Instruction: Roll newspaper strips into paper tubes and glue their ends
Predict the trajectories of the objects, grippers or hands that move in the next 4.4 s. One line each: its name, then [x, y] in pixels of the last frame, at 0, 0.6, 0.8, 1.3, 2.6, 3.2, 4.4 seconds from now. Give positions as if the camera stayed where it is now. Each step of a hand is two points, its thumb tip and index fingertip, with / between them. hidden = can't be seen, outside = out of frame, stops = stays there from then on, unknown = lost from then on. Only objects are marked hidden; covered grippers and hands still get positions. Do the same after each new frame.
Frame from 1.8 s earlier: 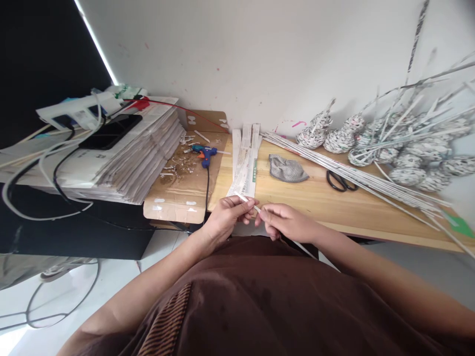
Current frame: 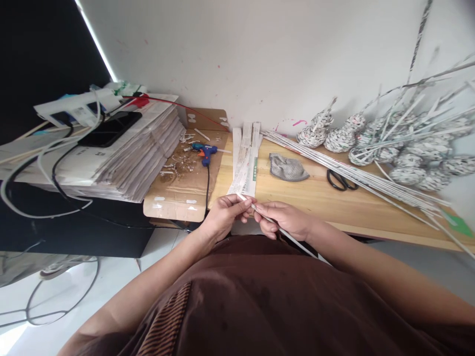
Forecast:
rolled paper tube: [284, 231] [283, 231] [281, 229] [283, 232] [294, 233] [290, 234] [274, 195]
left hand: [253, 201]/[256, 202] [252, 201]/[253, 201] [250, 197]/[250, 200] [250, 197]/[248, 201] [248, 196]/[244, 199] [243, 193]/[239, 195] [233, 182]/[232, 183]
right hand: [255, 205]/[260, 221] [256, 206]/[259, 223] [254, 207]/[256, 220] [254, 205]/[258, 219] [252, 205]/[255, 219] [253, 203]/[251, 220] [280, 198]/[278, 199]

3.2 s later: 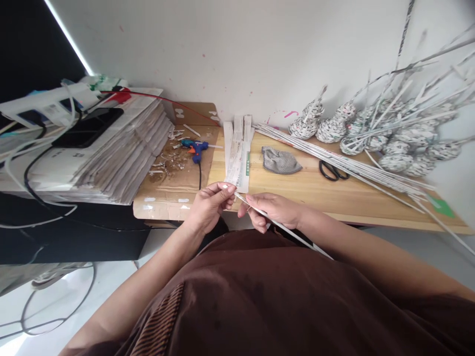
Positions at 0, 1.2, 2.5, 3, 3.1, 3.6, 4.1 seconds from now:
rolled paper tube: [284, 227] [267, 189] hidden hidden hidden hidden hidden
gray cloth: [281, 160] [281, 160] [276, 156] [280, 145] [281, 144] [273, 135] [260, 142]
left hand: [234, 188]/[232, 190] [224, 178]/[224, 179] [234, 182]/[237, 181] [247, 185]/[249, 183] [246, 182]/[246, 185] [268, 146]/[268, 144] [253, 148]/[251, 153]
right hand: [246, 198]/[245, 215] [273, 191]/[271, 193] [260, 153]/[259, 157] [261, 140]/[269, 154] [266, 138]/[269, 152] [267, 144]/[263, 135] [258, 148]/[250, 148]

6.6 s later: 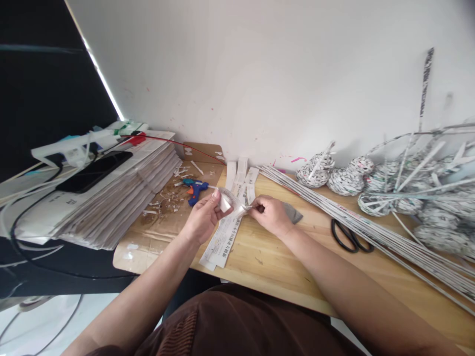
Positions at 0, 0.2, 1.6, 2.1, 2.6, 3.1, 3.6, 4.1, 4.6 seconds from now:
gray cloth: [289, 214] [289, 214] [289, 214] [289, 214] [289, 214] [289, 214] [273, 206] [266, 211] [278, 212]
long newspaper strip: [234, 206] [232, 206] [218, 246] [220, 247] [220, 254] [223, 245] [222, 235] [222, 237] [219, 238]
right hand: [249, 209]/[253, 212] [249, 207]/[255, 214] [272, 183]/[268, 187] [259, 191]/[256, 199] [252, 199]/[259, 212] [253, 199]/[257, 213] [259, 204]/[262, 203] [282, 179]/[269, 189] [271, 198]/[268, 193]

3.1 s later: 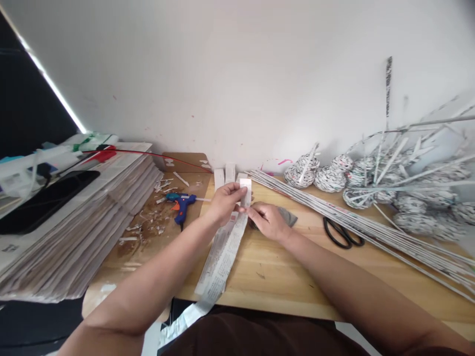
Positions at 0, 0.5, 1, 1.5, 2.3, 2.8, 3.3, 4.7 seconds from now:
gray cloth: [281, 218] [270, 216] [262, 221] [274, 218] [272, 219] [272, 219] [272, 219] [279, 230]
long newspaper strip: [220, 265] [218, 253] [218, 255] [215, 257] stops
left hand: [250, 189]/[247, 192] [244, 190]/[242, 192] [248, 193]/[247, 197] [247, 191]/[246, 196] [255, 199]/[253, 205] [255, 200]/[253, 206] [256, 202]/[255, 207] [247, 192]/[246, 199]
right hand: [247, 209]/[252, 222] [253, 212]/[255, 210] [275, 186]/[263, 196] [264, 204]/[261, 199] [251, 200]/[252, 211] [253, 200]/[250, 207] [254, 198]/[253, 204] [256, 205]/[267, 216]

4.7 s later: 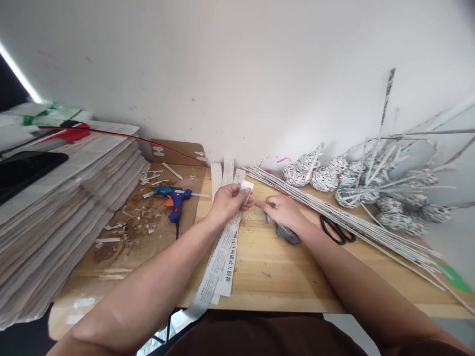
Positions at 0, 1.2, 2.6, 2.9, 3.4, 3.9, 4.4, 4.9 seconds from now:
right hand: [259, 202]/[269, 214] [250, 189]/[245, 192] [248, 189]/[248, 191] [248, 187]/[251, 193] [248, 188]/[245, 191] [248, 187]/[248, 190] [252, 182]/[251, 190] [249, 186]/[247, 190]

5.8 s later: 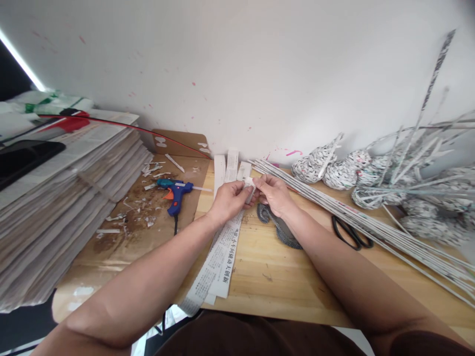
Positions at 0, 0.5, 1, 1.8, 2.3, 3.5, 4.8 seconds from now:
right hand: [254, 177]/[260, 186] [252, 182]/[250, 185] [252, 180]/[253, 185] [251, 182]/[252, 185] [251, 181]/[254, 186] [249, 182]/[259, 189] [250, 184]/[246, 185]

